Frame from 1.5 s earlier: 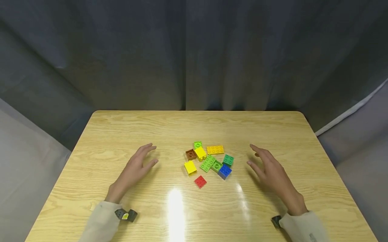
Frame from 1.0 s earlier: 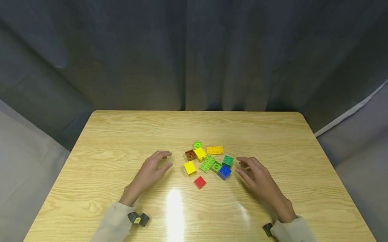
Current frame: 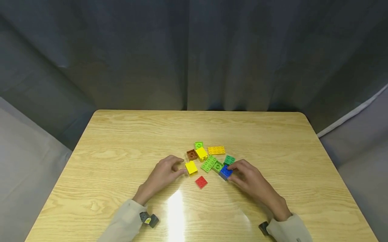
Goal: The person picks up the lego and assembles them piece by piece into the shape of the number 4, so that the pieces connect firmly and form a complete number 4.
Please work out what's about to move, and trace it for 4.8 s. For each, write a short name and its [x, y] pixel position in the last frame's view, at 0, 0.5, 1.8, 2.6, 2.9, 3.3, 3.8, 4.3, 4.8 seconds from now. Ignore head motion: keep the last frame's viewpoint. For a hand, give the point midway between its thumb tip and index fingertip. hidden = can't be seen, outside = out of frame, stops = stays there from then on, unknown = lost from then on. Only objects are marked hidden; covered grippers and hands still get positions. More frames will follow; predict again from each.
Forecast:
blue square brick: [226, 173] [226, 173] [226, 173] [226, 172] [226, 171] [227, 172] [227, 171] [225, 168] [218, 166]
left hand: [192, 165] [194, 166] [198, 163] [199, 164] [198, 165] [198, 165] [198, 164] [200, 166] [202, 167]
right hand: [232, 172] [232, 173] [231, 171] [231, 170] [232, 169] [232, 169] [232, 168] [231, 165] [223, 163]

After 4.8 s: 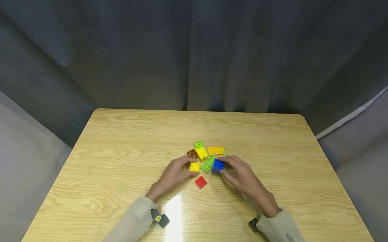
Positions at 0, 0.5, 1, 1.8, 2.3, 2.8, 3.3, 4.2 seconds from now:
blue square brick: [218, 166] [210, 163] [206, 162] [203, 164] stops
right hand: [224, 164] [217, 161] [212, 161] [208, 162] stops

